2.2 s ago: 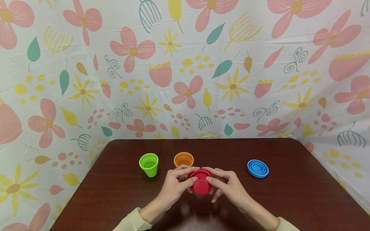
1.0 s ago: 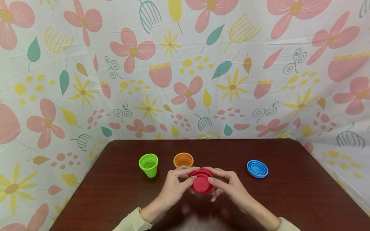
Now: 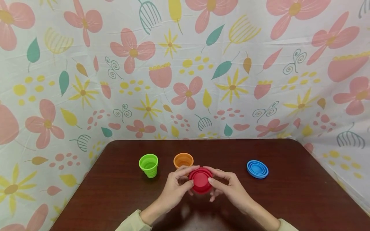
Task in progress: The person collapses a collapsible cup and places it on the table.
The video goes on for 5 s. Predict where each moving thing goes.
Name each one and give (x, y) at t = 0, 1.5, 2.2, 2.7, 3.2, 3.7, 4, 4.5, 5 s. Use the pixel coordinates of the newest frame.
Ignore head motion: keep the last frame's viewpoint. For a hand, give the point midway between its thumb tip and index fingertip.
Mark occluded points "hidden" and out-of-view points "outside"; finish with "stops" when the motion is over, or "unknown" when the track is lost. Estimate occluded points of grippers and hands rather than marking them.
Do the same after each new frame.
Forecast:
left hand: (204, 174) (207, 175) (209, 177) (209, 176) (209, 177) (211, 179) (209, 178) stops

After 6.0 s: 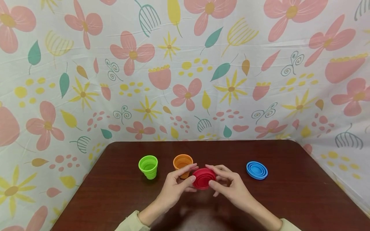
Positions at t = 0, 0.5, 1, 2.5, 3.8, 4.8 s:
red collapsible cup: (204, 179) (204, 180) (206, 180) (213, 177) (223, 169) (224, 169)
left hand: (202, 171) (203, 175) (204, 176) (212, 177) (222, 176) (223, 174)
right hand: (213, 174) (214, 176) (213, 180) (219, 177) (229, 168) (230, 169)

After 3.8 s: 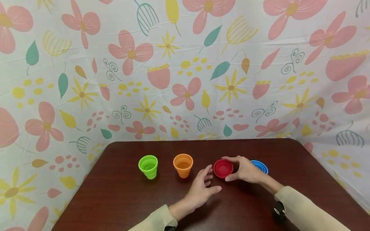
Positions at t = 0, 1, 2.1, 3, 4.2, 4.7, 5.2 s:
left hand: (222, 175) (223, 173) (225, 185) (197, 198) (181, 167) (184, 163) (186, 164)
right hand: (229, 168) (230, 168) (227, 173) (219, 196) (201, 172) (197, 164) (195, 164)

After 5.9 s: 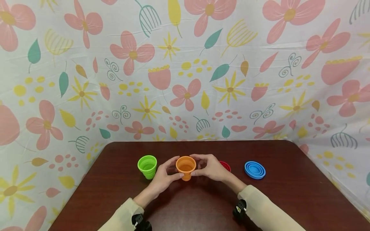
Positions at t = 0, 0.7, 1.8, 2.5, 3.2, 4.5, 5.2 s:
orange collapsible cup: (186, 167) (189, 171) (198, 175) (199, 178) stops
left hand: (188, 165) (190, 168) (199, 172) (199, 172) (200, 171) (197, 169) (198, 166)
right hand: (196, 165) (199, 167) (209, 172) stops

